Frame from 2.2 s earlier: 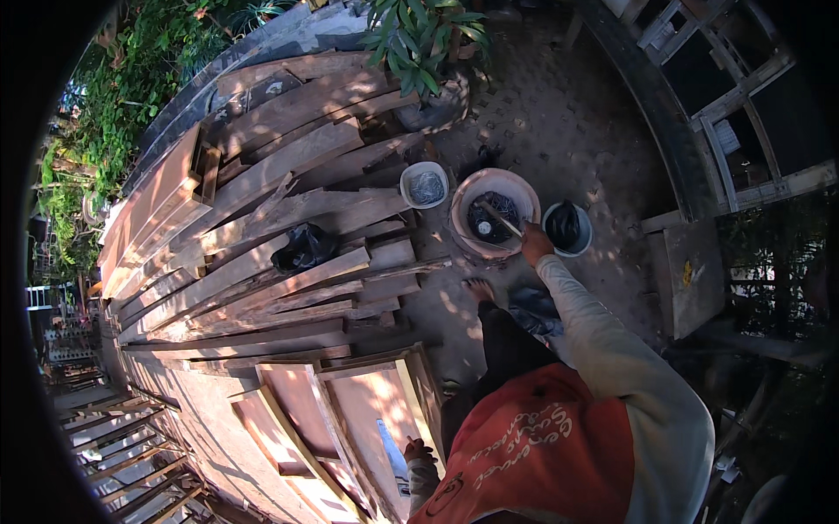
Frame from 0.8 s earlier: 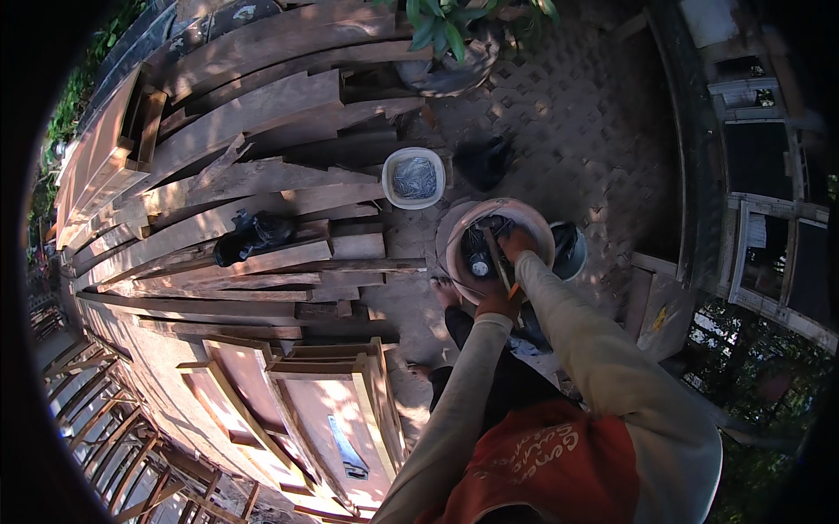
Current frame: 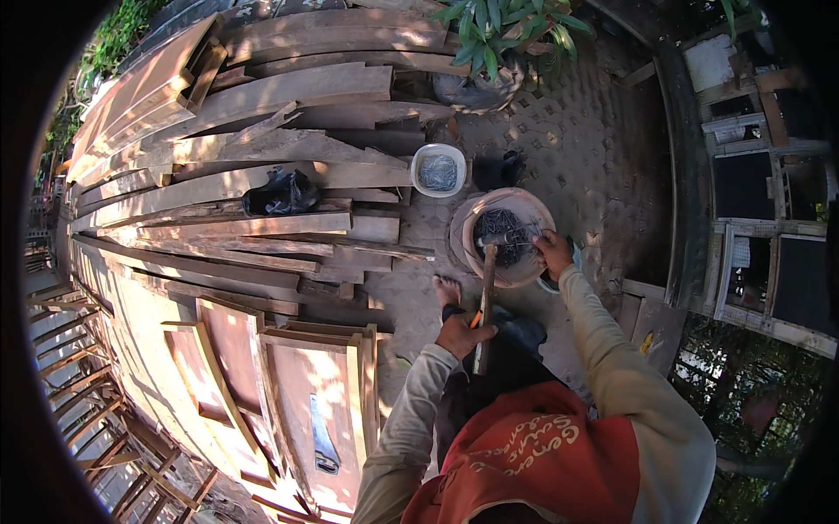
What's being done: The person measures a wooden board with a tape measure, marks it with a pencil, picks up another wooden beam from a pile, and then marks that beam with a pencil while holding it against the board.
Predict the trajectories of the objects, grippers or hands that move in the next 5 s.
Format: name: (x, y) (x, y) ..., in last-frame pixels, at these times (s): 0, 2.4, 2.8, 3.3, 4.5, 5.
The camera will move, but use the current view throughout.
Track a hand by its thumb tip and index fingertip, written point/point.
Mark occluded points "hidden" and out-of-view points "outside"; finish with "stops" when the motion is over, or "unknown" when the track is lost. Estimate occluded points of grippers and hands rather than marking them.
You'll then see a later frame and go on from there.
hammer: (486, 301) (367, 463) stops
orange pencil: (476, 318) (387, 505) (378, 487) (369, 479) stops
handful of nails: (539, 244) (384, 453) (380, 452) (380, 452) hidden hidden
left hand: (494, 330)/(486, 327) (378, 508)/(378, 503) (374, 492)/(374, 488) (379, 509)/(377, 507) (388, 510)/(389, 512) (389, 511)/(393, 510)
right hand: (534, 237)/(532, 237) (379, 472)/(376, 466) (403, 518)/(401, 514) (353, 492)/(348, 489) (357, 493)/(353, 487) (360, 505)/(355, 503)

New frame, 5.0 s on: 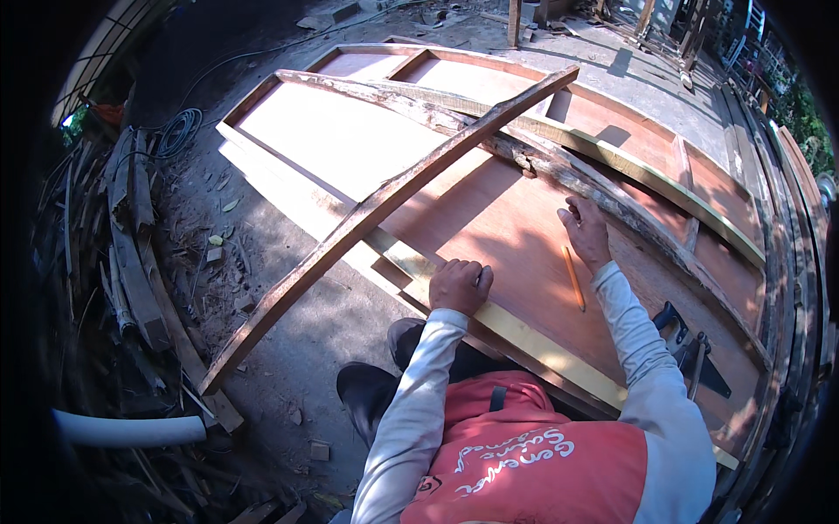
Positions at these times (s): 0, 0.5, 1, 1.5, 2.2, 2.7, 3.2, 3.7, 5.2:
short piece of bark: (522, 155) (500, 152) (489, 175) (472, 176) (517, 164) (513, 159) (513, 164) (490, 217) hidden
right hand: (561, 212)/(568, 204) (506, 158)/(506, 150) (483, 208)/(486, 197) (496, 187)/(494, 169) (533, 174)/(534, 154) (529, 172)/(531, 158) (532, 176)/(533, 163) (526, 219)/(522, 199) (414, 130)/(417, 116)

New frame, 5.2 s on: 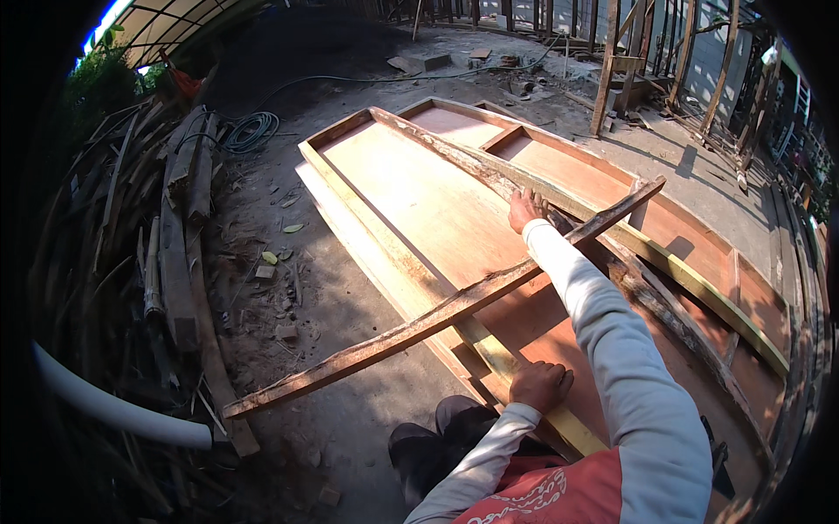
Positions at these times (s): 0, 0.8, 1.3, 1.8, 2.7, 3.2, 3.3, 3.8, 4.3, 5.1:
orange pencil: (636, 385) (636, 385) (636, 385) (636, 385) (640, 368) (644, 360) (642, 360) (594, 377) (571, 375) (512, 387)
long rough wooden beam: (459, 307) (459, 307) (459, 307) (459, 307) (459, 307) (488, 264) (480, 278) (487, 362) (432, 465) (410, 449)
pale strip of bark: (511, 194) (504, 205) (477, 219) hidden hidden hidden hidden hidden hidden hidden
left hand: (569, 373)/(556, 379) (567, 377)/(556, 383) (565, 378)/(551, 383) (561, 374)/(546, 376) (545, 338)/(543, 324) (455, 307)/(427, 292) (448, 323)/(420, 305) (367, 484)/(339, 467) (372, 507)/(343, 491) (303, 517)/(273, 498)
right hand: (514, 210)/(520, 196) (508, 225)/(518, 219) (483, 237)/(494, 232) (382, 450)/(360, 425) (627, 383)/(639, 369) (634, 374)/(640, 370) (634, 375)/(640, 373) (586, 377)/(591, 354) (577, 387)/(578, 357) (518, 389)/(519, 362)

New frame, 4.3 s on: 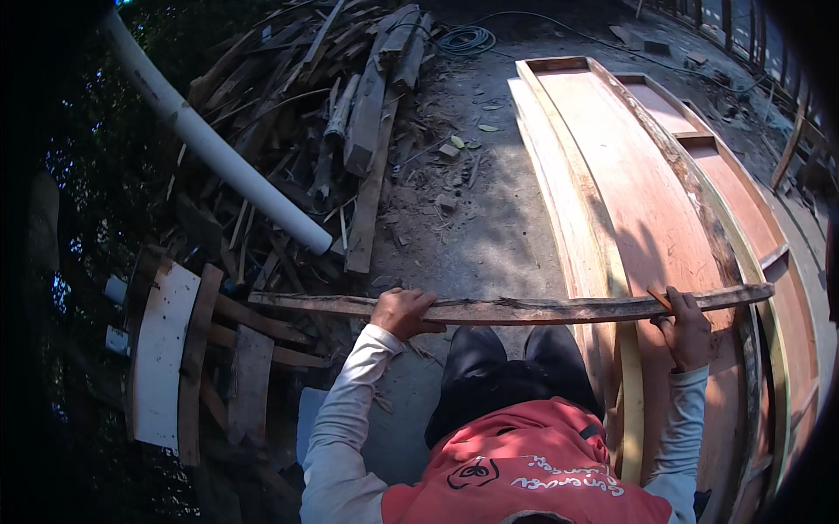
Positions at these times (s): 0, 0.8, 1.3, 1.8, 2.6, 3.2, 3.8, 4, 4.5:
orange pencil: (661, 300) (616, 274) (613, 255) (617, 252) (628, 252) (718, 312) (699, 288) (702, 279) (696, 309)
long rough wooden beam: (518, 312) (515, 282) (589, 262) (590, 260) (591, 263) (570, 266) (560, 266) stops
left hand: (441, 330)/(431, 301) (379, 307)/(368, 277) (374, 282)/(367, 251) (384, 284)/(381, 255) (390, 291)/(385, 261) (386, 288)/(384, 259) (375, 290)/(375, 257) (377, 293)/(377, 259) (381, 288)/(382, 256)
right hand: (659, 319)/(672, 288) (618, 284)/(629, 260) (627, 258)/(628, 252) (629, 262)/(630, 250) (633, 263)/(637, 251) (703, 305)/(684, 310) (686, 281)/(668, 293) (693, 269)/(675, 278) (701, 303)/(673, 302)

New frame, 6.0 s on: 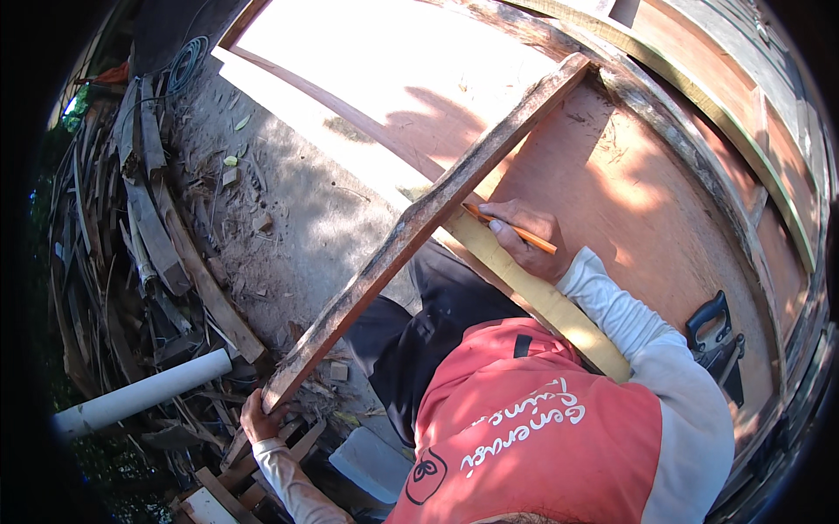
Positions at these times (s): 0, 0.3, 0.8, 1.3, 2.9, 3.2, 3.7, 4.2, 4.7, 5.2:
orange pencil: (511, 229) (511, 229) (511, 232) (510, 234) (510, 240) (509, 239) (509, 240) (514, 225) (512, 166) (606, 232)
long rough wooden beam: (409, 233) (411, 232) (410, 235) (411, 236) hidden (413, 236) (412, 235) (408, 230) (405, 198) (387, 214)
right hand: (499, 227)/(488, 211) (498, 226)/(487, 210) (496, 228)/(485, 212) (493, 231)/(484, 214) (492, 236)/(481, 220) (493, 234)/(481, 218) (491, 233)/(481, 218) (495, 228)/(485, 210) (501, 151)/(475, 156) (608, 242)/(590, 216)

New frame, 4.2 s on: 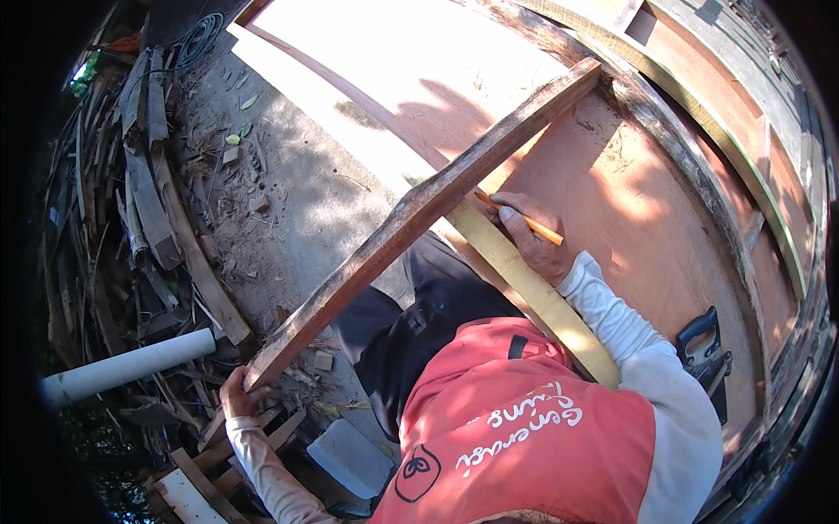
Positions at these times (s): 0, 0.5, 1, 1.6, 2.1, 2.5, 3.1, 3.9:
orange pencil: (519, 217) (521, 160) (607, 234) (602, 226) stops
long rough wooden beam: (406, 220) (407, 188) (389, 200) (423, 162) (445, 131) (440, 117) (440, 120) (385, 191)
hand saw with dark handle: (705, 359) (705, 359) (705, 359) (705, 359) (705, 359) (705, 359) (731, 341) (697, 306)
left hand: (270, 390)/(248, 369) (262, 348)/(261, 360) (275, 325)/(271, 323) (442, 183)/(410, 136) (450, 166)/(414, 123) (447, 150)/(411, 109) (446, 152)/(410, 113) (424, 166)/(403, 169)
right hand: (501, 218)/(492, 200) (513, 143)/(485, 147) (609, 244)/(594, 216) (595, 245)/(611, 219) (596, 231)/(613, 203) (680, 305)/(694, 286) (737, 290)/(757, 296) outside/(779, 435)

